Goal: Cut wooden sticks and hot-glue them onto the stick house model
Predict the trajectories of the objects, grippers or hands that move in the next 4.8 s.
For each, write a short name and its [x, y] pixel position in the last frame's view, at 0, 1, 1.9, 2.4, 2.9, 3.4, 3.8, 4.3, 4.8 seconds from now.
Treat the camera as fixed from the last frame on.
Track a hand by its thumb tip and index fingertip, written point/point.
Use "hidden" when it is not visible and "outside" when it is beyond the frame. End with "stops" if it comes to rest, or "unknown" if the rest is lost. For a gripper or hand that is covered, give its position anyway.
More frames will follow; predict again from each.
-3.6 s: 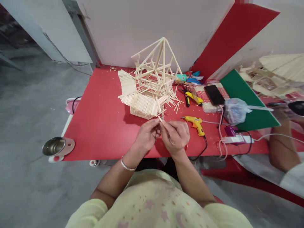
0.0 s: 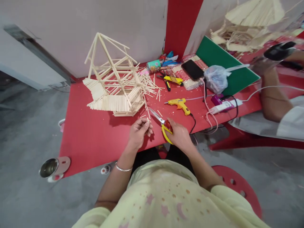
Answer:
scissors with yellow and red handles: [163, 125] [169, 137] [164, 115] [167, 120] [155, 122] [154, 124] [153, 125] [154, 124] [158, 125]
short wooden stick: [148, 120] [152, 124] [153, 120] [149, 114] [144, 113] stops
left hand: [151, 122]/[150, 123] [154, 127]/[151, 125] [155, 122]/[152, 120] [151, 115]/[148, 112] [149, 117]/[148, 116] [148, 117]/[149, 117] [146, 116]/[145, 115] [145, 117]/[145, 117] [146, 118]/[148, 117]
right hand: [166, 130]/[168, 119] [160, 136]/[165, 120] [153, 114]/[156, 107] [158, 123]/[162, 113] [153, 127]/[158, 118] [158, 127]/[157, 122] [158, 126]/[158, 124] [158, 127]/[157, 122] [161, 127]/[160, 122]

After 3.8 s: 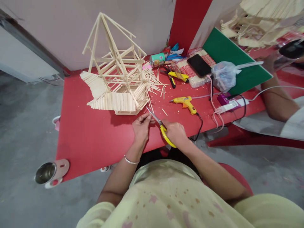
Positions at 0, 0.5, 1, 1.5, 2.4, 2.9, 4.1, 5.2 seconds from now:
scissors with yellow and red handles: [162, 127] [163, 127] [166, 127] [170, 127] [161, 127] stops
yellow hot glue gun: [185, 102] [185, 102] [185, 102] [185, 102] [185, 102] [185, 102] [185, 103] [181, 85]
short wooden stick: [150, 114] [149, 114] [150, 116] [151, 117] [147, 115] [150, 115] [143, 116] [135, 113]
left hand: [152, 116]/[150, 114] [151, 117]/[151, 117] [152, 118]/[153, 117] [155, 119]/[155, 119] [152, 117]/[148, 117] [152, 116]/[149, 115] [146, 117]/[143, 119] [136, 118]/[135, 114]
right hand: [164, 127]/[163, 124] [164, 128]/[163, 122] [167, 128]/[165, 122] [170, 127]/[168, 121] [162, 127]/[160, 121] [163, 127]/[162, 123] [189, 110]/[193, 106] [176, 101]/[183, 89]

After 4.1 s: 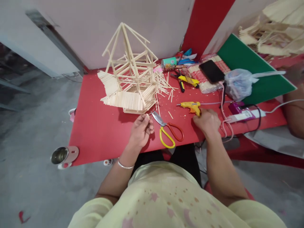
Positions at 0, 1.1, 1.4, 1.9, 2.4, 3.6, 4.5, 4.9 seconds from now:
yellow hot glue gun: [192, 107] [188, 89] [165, 84] [154, 85] [154, 88] [153, 84] [156, 85] [155, 85]
short wooden stick: [149, 115] [141, 112] [142, 111] [141, 111] [142, 112] [139, 109] [139, 107] [139, 106]
left hand: [151, 117]/[148, 118] [142, 116]/[141, 113] [142, 115]/[141, 112] [141, 115]/[141, 113] [142, 117]/[142, 114] [140, 112]/[140, 112] [139, 110]/[140, 110] [139, 113]/[140, 111]
right hand: [196, 115]/[200, 111] [181, 104]/[190, 93] [166, 96]/[173, 77] [161, 94]/[158, 75] [161, 95]/[160, 80] [164, 91]/[158, 73] [169, 91]/[164, 75] [167, 91]/[162, 75]

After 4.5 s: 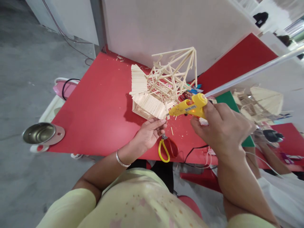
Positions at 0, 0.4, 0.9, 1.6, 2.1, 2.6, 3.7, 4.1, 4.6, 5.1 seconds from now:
yellow hot glue gun: [191, 107] [191, 107] [191, 107] [194, 107] [194, 107] [192, 107] [190, 129] [188, 132] stops
wooden stick house model: [160, 87] [160, 87] [160, 87] [160, 87] [160, 87] [160, 87] [160, 87] [160, 87] [154, 77] [151, 78]
left hand: [166, 121]/[163, 120] [164, 123]/[162, 121] [166, 123]/[162, 124] [167, 122]/[163, 123] [167, 122]/[163, 122] [166, 123]/[163, 122] [177, 129]/[169, 134] [174, 127]/[172, 126] unknown
right hand: [200, 117]/[203, 104] [199, 117]/[202, 103] [199, 118]/[202, 104] [199, 117]/[203, 103] [199, 117]/[204, 103] [199, 117]/[203, 102] [192, 137]/[193, 134] [180, 123]/[176, 113] [164, 113]/[158, 105] [176, 107]/[172, 106]

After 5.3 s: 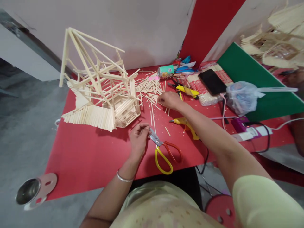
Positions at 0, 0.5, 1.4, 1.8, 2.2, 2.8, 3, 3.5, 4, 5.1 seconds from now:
scissors with yellow and red handles: [162, 148] [162, 148] [162, 148] [162, 148] [162, 148] [162, 148] [162, 148] [162, 148] [162, 148] [154, 149]
short wooden stick: hidden [159, 101] [156, 116] [147, 135] [147, 140] [147, 151] [145, 153] [132, 148] [147, 141] [140, 136]
left hand: [149, 126]/[147, 125] [148, 127]/[147, 126] [150, 125]/[150, 127] [142, 130]/[143, 130] [134, 165]/[134, 164] [146, 156]/[144, 146] [146, 157]/[141, 148] [131, 155]/[136, 148] [147, 141]/[148, 139] [144, 140]/[146, 141]
right hand: [161, 102]/[159, 102] [163, 102]/[160, 102] [160, 114]/[155, 116] [151, 140]/[147, 138] [143, 162]/[140, 160] [149, 158]/[144, 151] [147, 157]/[141, 153] [136, 147]/[134, 145] [176, 145]/[178, 136] [150, 155]/[155, 140]

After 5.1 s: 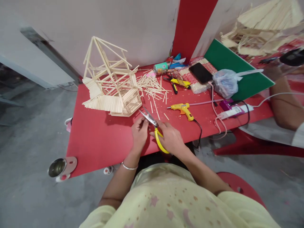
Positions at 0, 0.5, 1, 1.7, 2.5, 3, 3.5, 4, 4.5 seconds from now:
short wooden stick: [144, 117] [146, 119] [147, 119] [147, 117] [146, 117] [139, 118] [130, 119] [123, 112] [124, 109]
left hand: [148, 119]/[149, 121] [150, 123]/[151, 125] [149, 122]/[150, 126] [149, 120]/[148, 125] [148, 117]/[146, 123] [139, 120]/[139, 122] [131, 120]/[132, 122] [120, 113]/[124, 116] [121, 111]/[124, 114]
right hand: [154, 132]/[157, 121] [160, 135]/[158, 129] [158, 137]/[156, 132] [157, 136]/[155, 133] [157, 131]/[153, 130] [150, 127]/[151, 128] [129, 114]/[131, 117] [131, 119]/[132, 118] [133, 121]/[134, 120]

